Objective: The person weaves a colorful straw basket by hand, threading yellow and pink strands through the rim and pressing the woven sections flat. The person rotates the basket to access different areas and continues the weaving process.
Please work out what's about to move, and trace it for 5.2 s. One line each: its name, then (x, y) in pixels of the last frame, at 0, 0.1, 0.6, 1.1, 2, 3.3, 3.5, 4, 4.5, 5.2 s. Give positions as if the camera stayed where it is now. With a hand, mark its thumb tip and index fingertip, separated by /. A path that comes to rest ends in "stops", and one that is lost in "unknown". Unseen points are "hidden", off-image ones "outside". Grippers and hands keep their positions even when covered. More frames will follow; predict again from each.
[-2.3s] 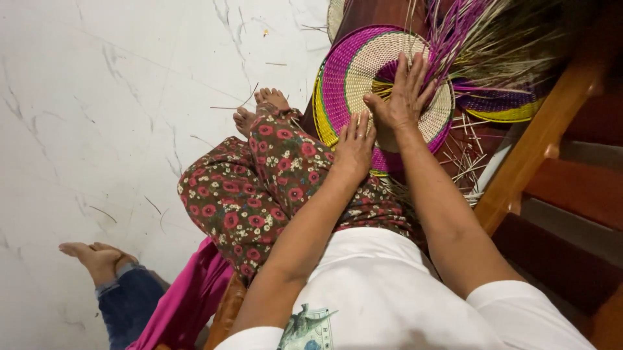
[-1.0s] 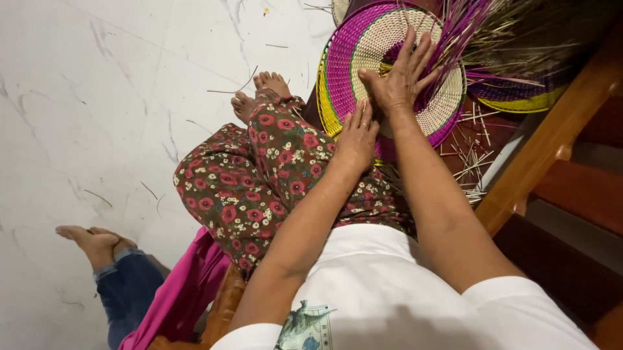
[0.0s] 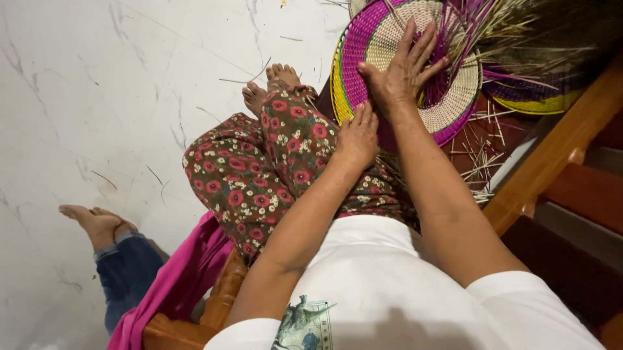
pink, cream and yellow woven straw basket: (407, 74) (407, 70) (405, 69) (415, 78) (413, 86) (411, 82) stops
left hand: (373, 139)/(375, 112) (373, 138)/(373, 115) (372, 141)/(369, 130) (343, 82)/(337, 59) (377, 138)/(390, 103) (375, 139)/(386, 112) (375, 138)/(387, 111) (379, 140)/(384, 116) (369, 140)/(384, 114) (373, 136)/(387, 110)
right hand: (350, 62)/(416, 21) (348, 66)/(410, 25) (329, 74)/(387, 25) (379, 94)/(388, 90) (393, 84)/(399, 80) (375, 65)/(443, 31) (377, 59)/(445, 26) (368, 65)/(440, 30) (370, 50)/(444, 24) (381, 61)/(446, 27)

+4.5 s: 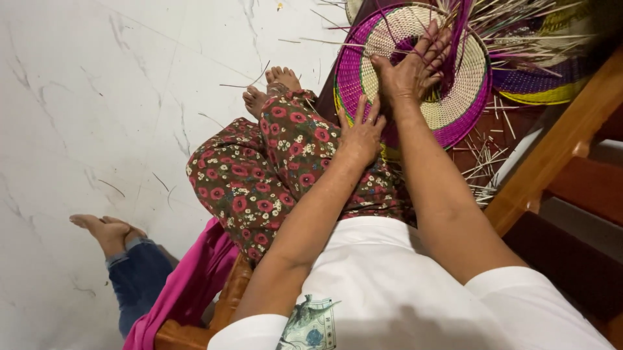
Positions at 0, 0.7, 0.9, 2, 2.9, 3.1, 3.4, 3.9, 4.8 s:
pink, cream and yellow woven straw basket: (413, 78) (412, 78) (412, 76) (414, 78) (425, 89) (426, 91) (428, 82) stops
left hand: (371, 142)/(385, 116) (374, 138)/(388, 111) (372, 139)/(386, 113) (376, 137)/(381, 123) (343, 67)/(344, 61) (344, 83)/(337, 83) (352, 118)/(352, 121) (375, 133)/(387, 102) (379, 139)/(382, 111)
right hand: (368, 52)/(442, 23) (379, 62)/(444, 27) (383, 56)/(442, 23) (349, 73)/(419, 40) (405, 98)/(407, 93) (403, 93)/(405, 86) (404, 93)/(412, 91) (385, 86)/(422, 59) (374, 80)/(426, 54)

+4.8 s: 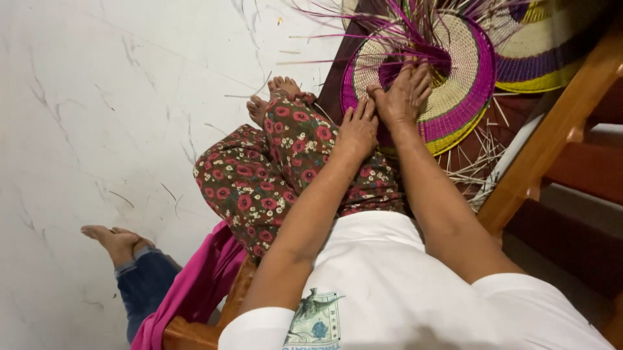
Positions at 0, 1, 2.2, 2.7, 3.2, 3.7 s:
left hand: (376, 141)/(377, 115) (372, 134)/(377, 115) (375, 144)/(374, 124) (380, 144)/(378, 125) (370, 128)/(374, 120) (371, 131)/(373, 124)
right hand: (368, 85)/(415, 59) (368, 76)/(416, 50) (351, 85)/(411, 52) (356, 75)/(407, 47) (357, 78)/(388, 38) (367, 57)/(398, 38)

